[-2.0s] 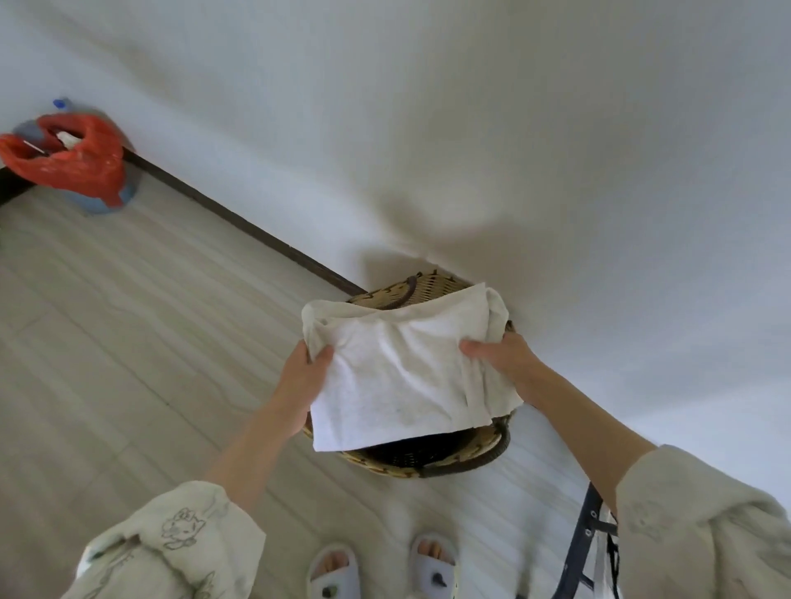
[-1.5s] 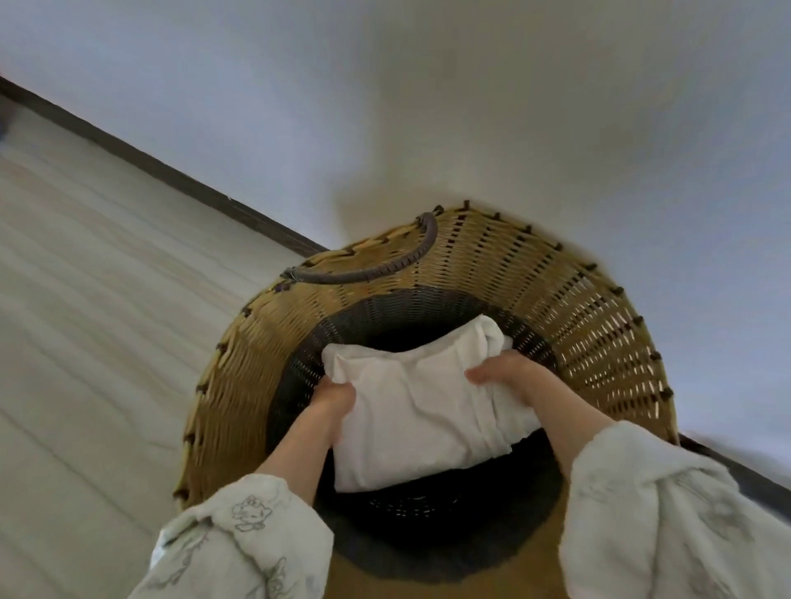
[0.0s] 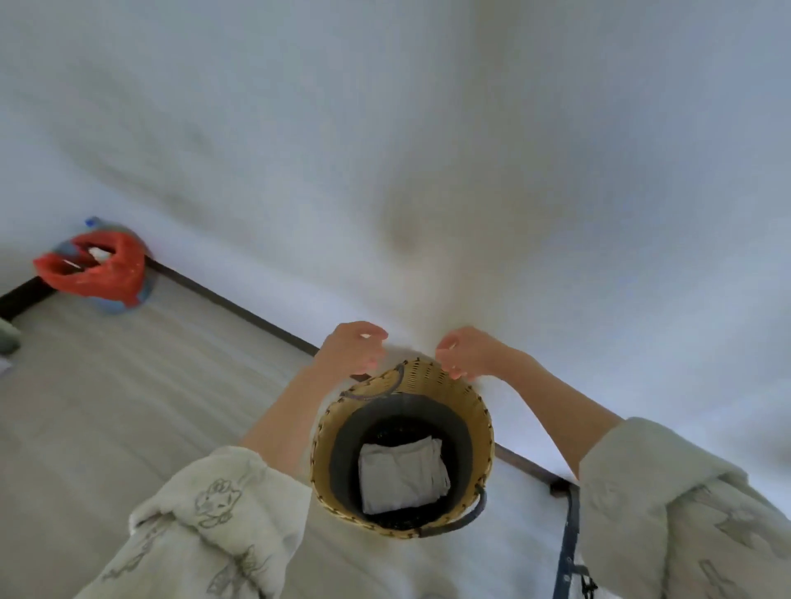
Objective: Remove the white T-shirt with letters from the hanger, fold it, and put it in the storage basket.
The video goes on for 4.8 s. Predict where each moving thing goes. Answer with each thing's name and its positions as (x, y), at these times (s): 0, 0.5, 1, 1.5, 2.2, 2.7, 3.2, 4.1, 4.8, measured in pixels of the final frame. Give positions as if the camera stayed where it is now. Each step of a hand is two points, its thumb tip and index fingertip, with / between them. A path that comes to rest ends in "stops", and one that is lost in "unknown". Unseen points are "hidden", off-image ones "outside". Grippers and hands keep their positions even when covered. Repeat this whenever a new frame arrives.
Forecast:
left hand: (376, 340)/(384, 338) outside unknown
right hand: (442, 353)/(441, 358) outside unknown

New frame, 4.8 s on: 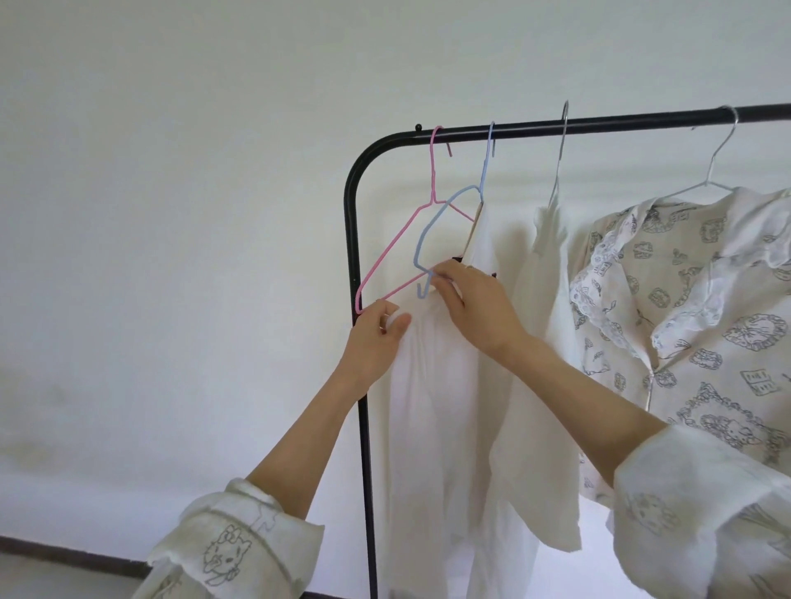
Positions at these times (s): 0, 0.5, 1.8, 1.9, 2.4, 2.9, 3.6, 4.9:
white T-shirt with ACHOCK lettering: (436, 432) (437, 495) outside outside hidden hidden hidden hidden
light blue hanger: (454, 228) (484, 201) hidden hidden hidden hidden hidden hidden
left hand: (405, 312)/(400, 325) (435, 360)/(430, 369) outside unknown
right hand: (432, 275)/(432, 278) (473, 226)/(456, 234) outside unknown

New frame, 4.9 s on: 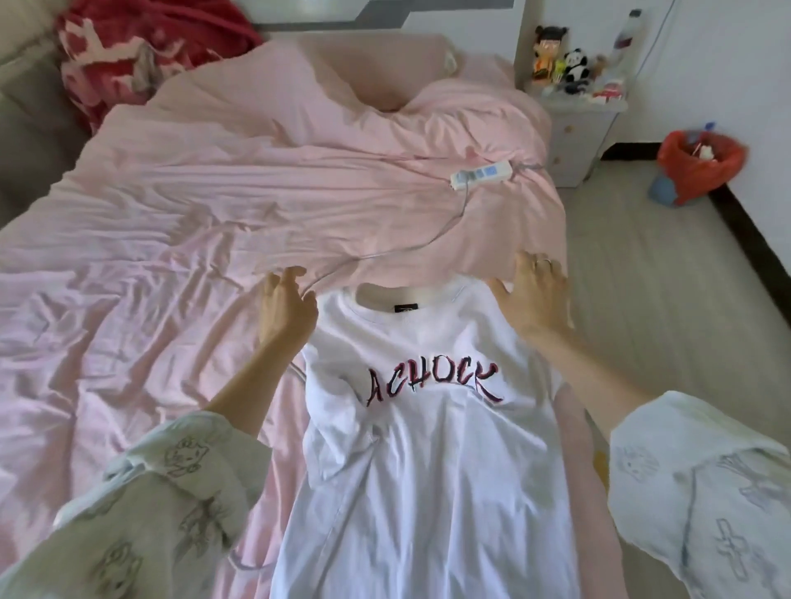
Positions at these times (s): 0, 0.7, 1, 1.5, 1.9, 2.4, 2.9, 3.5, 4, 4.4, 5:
white T-shirt with ACHOCK lettering: (430, 451) (422, 487) (426, 495) (430, 525) (430, 519) (442, 517) (441, 509) (446, 531) (440, 530) (439, 524) (441, 540)
left hand: (308, 293)/(302, 272) outside/(275, 589) outside outside outside outside outside outside outside outside outside
right hand: (494, 276)/(520, 258) outside/(466, 557) outside outside outside outside outside outside outside outside outside

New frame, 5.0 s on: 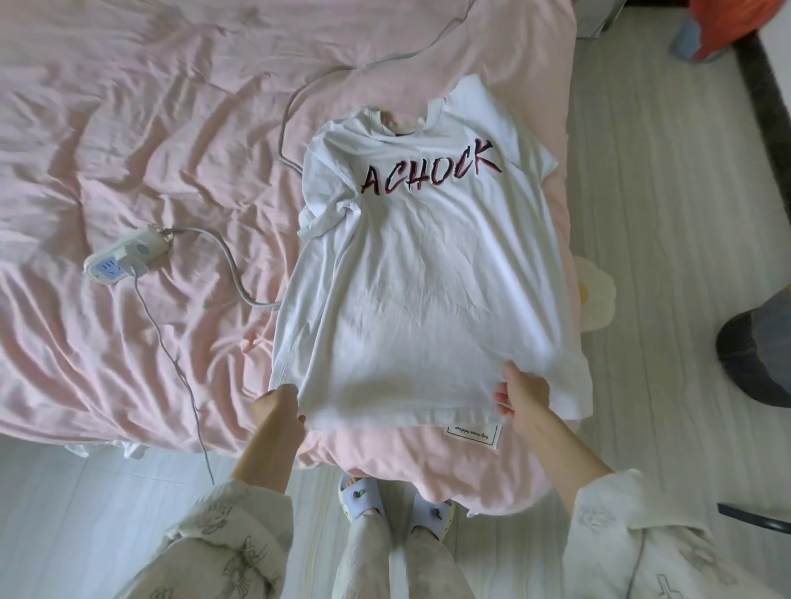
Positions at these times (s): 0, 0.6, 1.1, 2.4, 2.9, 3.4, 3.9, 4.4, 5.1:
white T-shirt with ACHOCK lettering: (429, 266) (405, 270) (423, 236) (392, 190) (427, 255) (433, 244) (434, 239) (433, 240) (425, 232)
left hand: (295, 395)/(295, 390) (282, 249)/(282, 243) (322, 206)/(326, 227) (291, 155)/(298, 135) (393, 172)/(403, 166) (477, 165)/(480, 142) (485, 177)/(488, 162) (485, 178)/(488, 163) (427, 216)/(423, 204)
right hand: (507, 367)/(503, 382) (382, 208)/(379, 215) (345, 179)/(344, 182) (343, 178)/(333, 178) (514, 152)/(511, 159) (536, 164)/(534, 174) (585, 158)/(574, 159) (603, 181)/(601, 174) (456, 193)/(454, 194)

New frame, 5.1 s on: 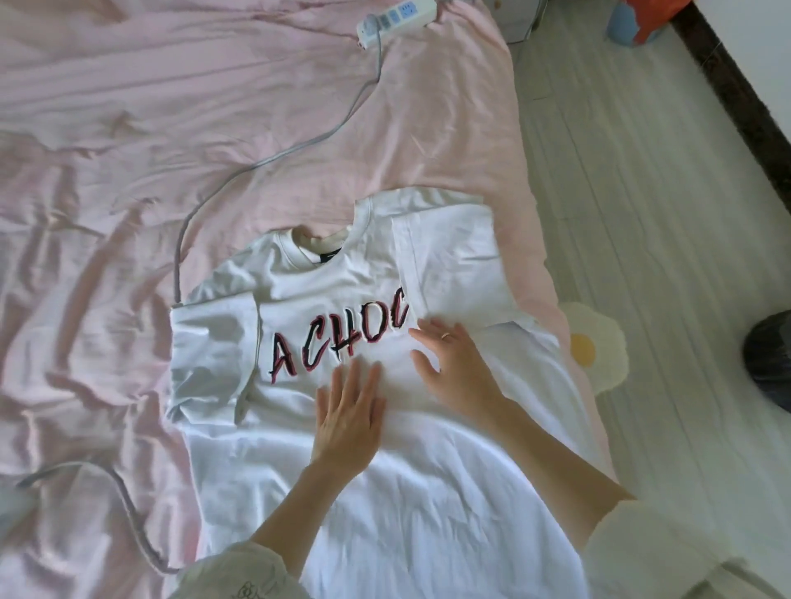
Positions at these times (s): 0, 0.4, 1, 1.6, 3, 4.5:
white T-shirt with ACHOCK lettering: (383, 408) (389, 465) (381, 529) (387, 551) (331, 308) (408, 277)
left hand: (380, 394)/(373, 356) (368, 594)/(367, 514) outside outside (137, 251)/(142, 252) (502, 333)/(498, 314)
right hand: (412, 354)/(410, 338) (432, 541)/(428, 502) outside outside (444, 140)/(438, 154) (535, 270)/(485, 294)

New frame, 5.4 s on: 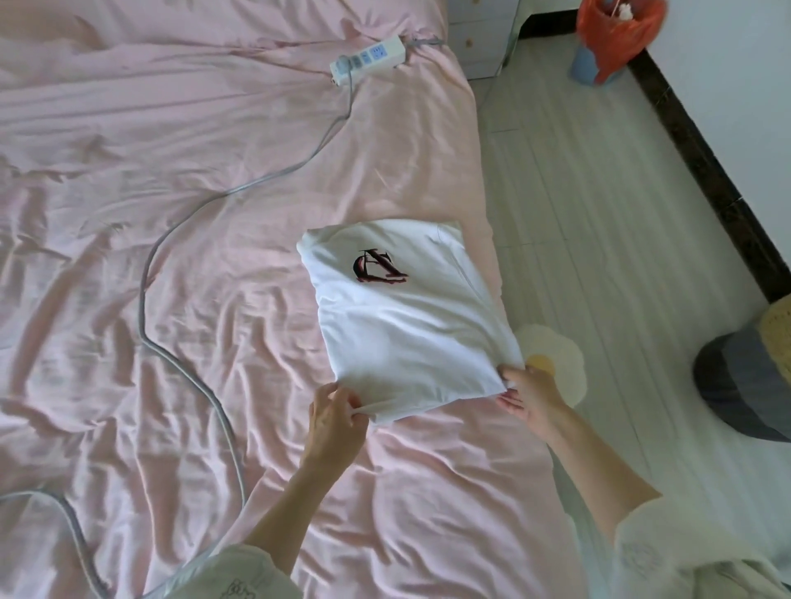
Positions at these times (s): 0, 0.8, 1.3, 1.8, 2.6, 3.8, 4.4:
white T-shirt with ACHOCK lettering: (408, 315) (377, 241) (276, 166) (329, 443) (357, 366) outside outside
left hand: (359, 413)/(362, 411) (230, 193)/(223, 196) (34, 93)/(57, 108) (219, 512)/(230, 531) (273, 386)/(276, 405) (653, 445)/(626, 421) outside
right hand: (495, 373)/(501, 373) (488, 169)/(489, 178) (429, 14)/(415, 37) (427, 487)/(429, 495) (424, 342)/(464, 362) outside unknown

